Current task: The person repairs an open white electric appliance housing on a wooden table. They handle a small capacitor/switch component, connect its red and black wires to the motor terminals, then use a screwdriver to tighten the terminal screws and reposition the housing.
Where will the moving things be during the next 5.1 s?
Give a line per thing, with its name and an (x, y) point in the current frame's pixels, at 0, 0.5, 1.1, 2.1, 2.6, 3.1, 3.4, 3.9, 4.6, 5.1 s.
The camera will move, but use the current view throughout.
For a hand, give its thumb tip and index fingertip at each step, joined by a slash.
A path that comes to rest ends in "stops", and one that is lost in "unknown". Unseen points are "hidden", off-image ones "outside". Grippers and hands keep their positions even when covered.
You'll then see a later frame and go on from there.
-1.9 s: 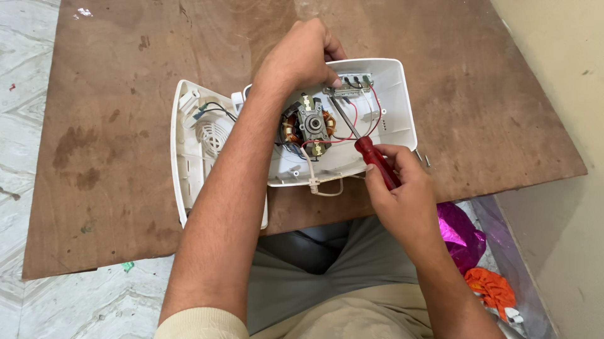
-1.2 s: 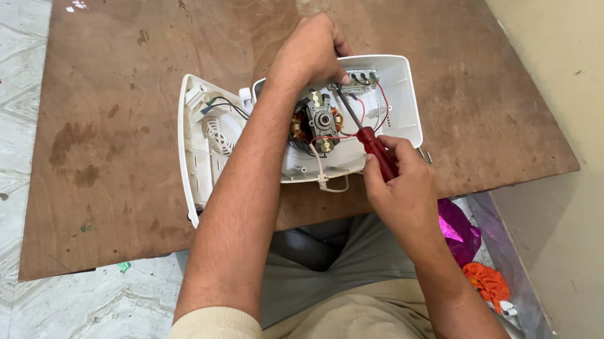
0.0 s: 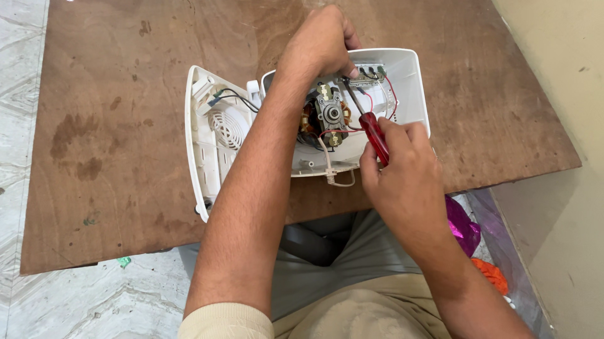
red-handled screwdriver: (368, 122) (375, 100) (383, 104) (376, 101) (372, 94) (375, 95) (372, 91) (377, 89) stops
left hand: (352, 75)/(354, 50) (349, 75)/(351, 49) (353, 75)/(355, 50) (329, 66)/(340, 49) (320, 83)/(328, 44) (315, 78)/(329, 44) stops
right hand: (369, 148)/(382, 123) (378, 106)/(397, 96) (389, 112)/(406, 99) (383, 123)/(407, 100) (381, 116)/(413, 92) (388, 109)/(414, 98) (383, 112)/(413, 89) (389, 108)/(423, 87) stops

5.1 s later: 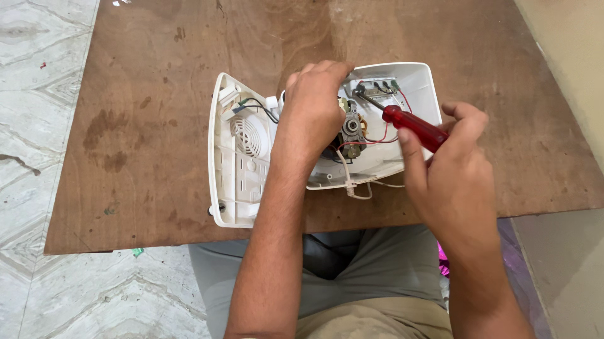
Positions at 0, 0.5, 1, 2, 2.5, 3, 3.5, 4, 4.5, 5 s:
red-handled screwdriver: (396, 116) (397, 118) (397, 118) (396, 122) (400, 121) (400, 123) (393, 126) (419, 138) (510, 146) (503, 146)
white appliance housing with motor: (361, 125) (361, 127) (363, 128) (363, 129) (364, 129) (365, 130) (365, 130) (370, 135) (390, 132) (397, 132)
left hand: (331, 97)/(350, 66) (331, 100)/(351, 67) (332, 100)/(353, 67) (331, 101)/(352, 69) (333, 102)/(354, 69) (334, 100)/(356, 68) (335, 101)/(356, 71) (347, 91)/(367, 73) (393, 98)/(405, 75) (408, 87)/(422, 79)
right hand: (405, 133)/(442, 116) (408, 132)/(439, 122) (409, 134)/(436, 130) (404, 147)/(441, 123) (403, 146)/(438, 129) (407, 139)/(444, 142) (398, 142)/(426, 164) (440, 159)/(450, 178) (529, 172)/(535, 157) (513, 166)/(532, 152)

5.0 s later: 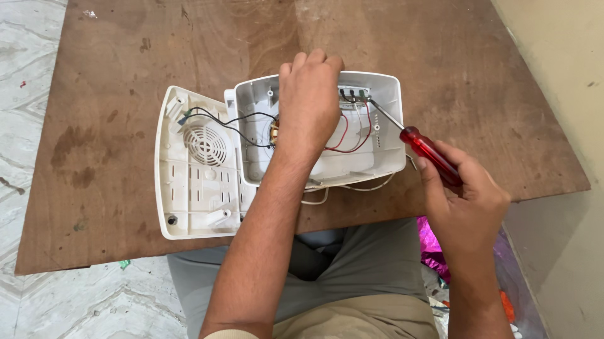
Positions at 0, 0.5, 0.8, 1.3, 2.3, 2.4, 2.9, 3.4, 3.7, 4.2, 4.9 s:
red-handled screwdriver: (412, 137) (407, 140) (404, 140) (398, 131) (385, 127) (385, 127) (379, 126) (373, 127) (377, 133) (368, 131) (370, 129)
white appliance housing with motor: (320, 130) (315, 132) (313, 133) (313, 133) (305, 135) (305, 134) (303, 133) (301, 134) (301, 135) (299, 133) (296, 134)
left hand: (323, 83)/(338, 74) (319, 86)/(334, 75) (318, 87)/(333, 77) (319, 85)/(333, 77) (314, 88)/(323, 83) (314, 87)/(324, 81) (311, 87)/(320, 84) (309, 88)/(318, 85) (309, 87)/(316, 85) stops
right hand: (423, 158)/(440, 142) (417, 160)/(433, 145) (413, 161)/(429, 146) (413, 159)/(414, 140) (394, 140)/(425, 146) (395, 144)/(429, 141) (393, 135)/(421, 150) (386, 145)/(415, 135) (387, 140)/(419, 147) (370, 148)/(383, 134) (375, 145)/(394, 136)

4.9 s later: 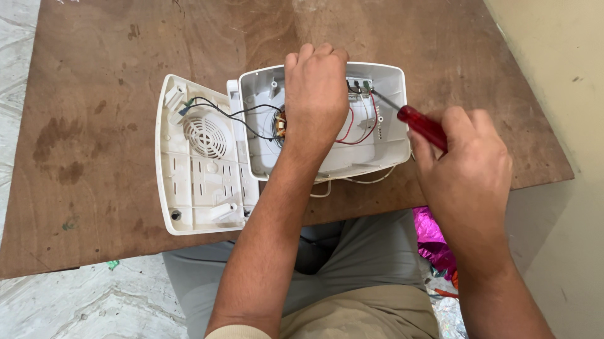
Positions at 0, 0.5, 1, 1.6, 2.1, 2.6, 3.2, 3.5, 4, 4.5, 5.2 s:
red-handled screwdriver: (408, 115) (403, 124) (399, 121) (402, 116) (400, 113) (402, 119) (410, 121) (411, 117) (396, 117) stops
left hand: (335, 73)/(342, 71) (333, 75)/(339, 74) (332, 74)/(339, 73) (332, 77)/(339, 75) (331, 78)/(339, 77) (332, 80)/(341, 76) (341, 88)/(348, 77) (372, 73)/(363, 72) (363, 68)/(357, 70) (361, 71)/(356, 71) (355, 70)/(353, 70)
right hand: (413, 130)/(433, 122) (405, 142)/(428, 130) (406, 128)/(428, 146) (413, 132)/(416, 120) (412, 124)/(410, 120) (405, 134)/(436, 137) (427, 140)/(413, 126) (427, 136)/(408, 121) (399, 125)/(418, 120) (416, 128)/(414, 116) (399, 133)/(404, 119)

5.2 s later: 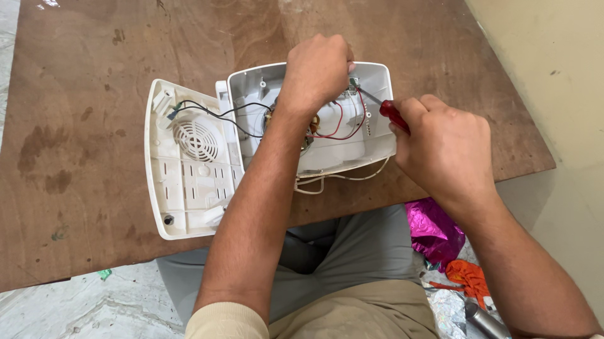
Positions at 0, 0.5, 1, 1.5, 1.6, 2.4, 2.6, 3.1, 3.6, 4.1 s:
red-handled screwdriver: (388, 108) (396, 108) (385, 104) (381, 106) (381, 106) (381, 106) (381, 107) (407, 119) (357, 117) (327, 114)
left hand: (349, 65)/(347, 66) (343, 67)/(345, 66) (333, 68)/(338, 68) (334, 66)/(339, 69) (335, 66)/(340, 69) (335, 63)/(339, 67) (332, 63)/(335, 68) (325, 59)/(333, 61) (294, 73)/(311, 59) (288, 76)/(304, 59)
right hand: (395, 124)/(399, 110) (403, 113)/(418, 116) (395, 119)/(390, 106) (387, 118)/(385, 109) (387, 118)/(386, 109) (384, 113)/(403, 110) (381, 114)/(398, 116) (406, 132)/(427, 121) (367, 132)/(376, 112) (329, 132)/(334, 113)

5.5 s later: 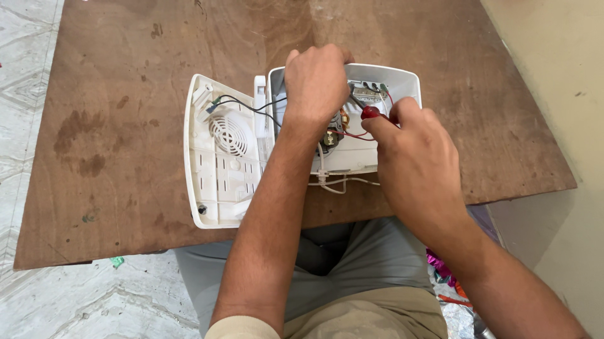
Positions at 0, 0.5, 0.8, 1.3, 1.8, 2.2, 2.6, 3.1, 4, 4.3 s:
red-handled screwdriver: (370, 114) (366, 106) (370, 108) (369, 108) (386, 112) (498, 124) (492, 124) (468, 115) (488, 120) (488, 120)
white appliance housing with motor: (343, 121) (346, 118) (347, 118) (348, 118) (348, 119) (362, 116) (380, 107) (380, 107) (378, 112) (373, 117)
left hand: (334, 77)/(349, 69) (334, 74)/(350, 65) (337, 73)/(353, 65) (337, 76)/(355, 65) (340, 79)/(356, 67) (369, 67)/(377, 44) (360, 94)/(359, 76) (372, 130)/(360, 106) (365, 136)/(355, 112) (359, 139)/(351, 115)
right hand: (381, 137)/(367, 121) (372, 123)/(370, 114) (368, 119)/(376, 111) (364, 116)/(385, 120) (392, 125)/(408, 114) (513, 137)/(510, 128) (497, 137)/(502, 127) (472, 133)/(480, 118) (472, 112)/(457, 100) (458, 113)/(450, 102)

